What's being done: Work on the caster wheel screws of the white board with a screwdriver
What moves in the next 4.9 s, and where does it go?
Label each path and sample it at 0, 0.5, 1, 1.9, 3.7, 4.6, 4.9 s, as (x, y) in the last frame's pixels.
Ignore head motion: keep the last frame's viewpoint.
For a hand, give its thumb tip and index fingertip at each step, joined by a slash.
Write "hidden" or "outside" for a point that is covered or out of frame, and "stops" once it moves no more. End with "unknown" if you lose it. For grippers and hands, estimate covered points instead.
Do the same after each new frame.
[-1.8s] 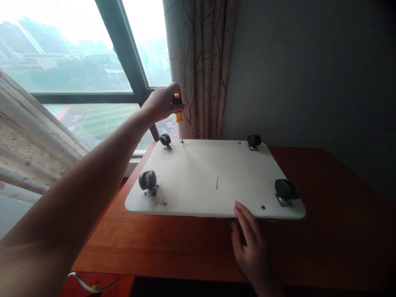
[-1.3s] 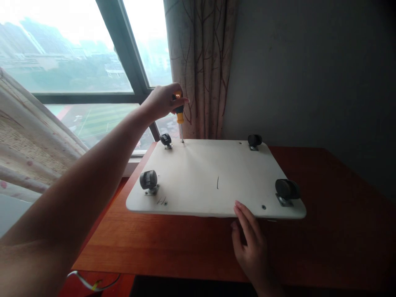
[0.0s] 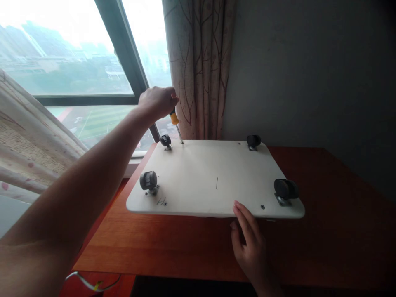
left hand: (180, 100)/(174, 100) (186, 96)/(187, 92) (183, 101)/(172, 96) (183, 109)/(170, 104) (182, 109)/(178, 98) (182, 108)/(178, 97) (182, 107)/(174, 100)

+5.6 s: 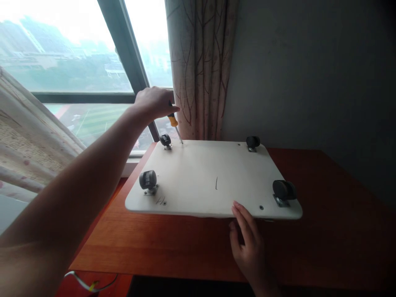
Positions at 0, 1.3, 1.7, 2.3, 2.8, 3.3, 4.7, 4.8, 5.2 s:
yellow and black screwdriver: (173, 120) (194, 129) (263, 229) (304, 208) (301, 215) (298, 222) stops
white board with caster wheels: (211, 176) (211, 176) (211, 176) (211, 176) (211, 176) (207, 175) (210, 155) (214, 146) (212, 158)
left hand: (182, 112)/(172, 105) (186, 132)/(188, 118) (251, 254)/(253, 229) (201, 254)/(210, 244) (135, 227)/(139, 216) (125, 183)/(130, 185) (132, 155)/(135, 156) (130, 156)/(127, 159) unknown
right hand: (235, 226)/(233, 209) (236, 233)/(235, 213) (261, 243)/(255, 226) (303, 207)/(304, 207) (291, 208)/(288, 209) (295, 202)/(291, 197) (293, 161)/(290, 159) unknown

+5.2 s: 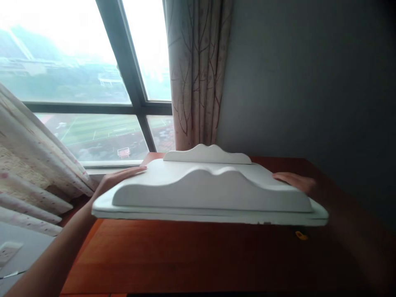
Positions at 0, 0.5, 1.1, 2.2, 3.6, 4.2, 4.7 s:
yellow and black screwdriver: (299, 233) (299, 233) (299, 233) (285, 209) (197, 179) (287, 174) (287, 174)
white board with caster wheels: (210, 168) (207, 187) (205, 185) (204, 184) (204, 184) (204, 184) (208, 185)

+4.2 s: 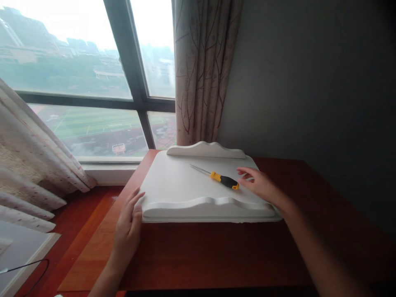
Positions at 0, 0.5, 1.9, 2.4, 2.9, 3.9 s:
white board with caster wheels: (207, 182) (211, 183) (271, 174) (283, 175) stops
left hand: (140, 206)/(144, 193) (140, 205)/(141, 196) (223, 187)/(217, 177) (240, 190)/(232, 179) (209, 192)/(215, 189) (200, 202)/(203, 209)
right hand: (240, 180)/(236, 172) (288, 211)/(284, 206) unknown

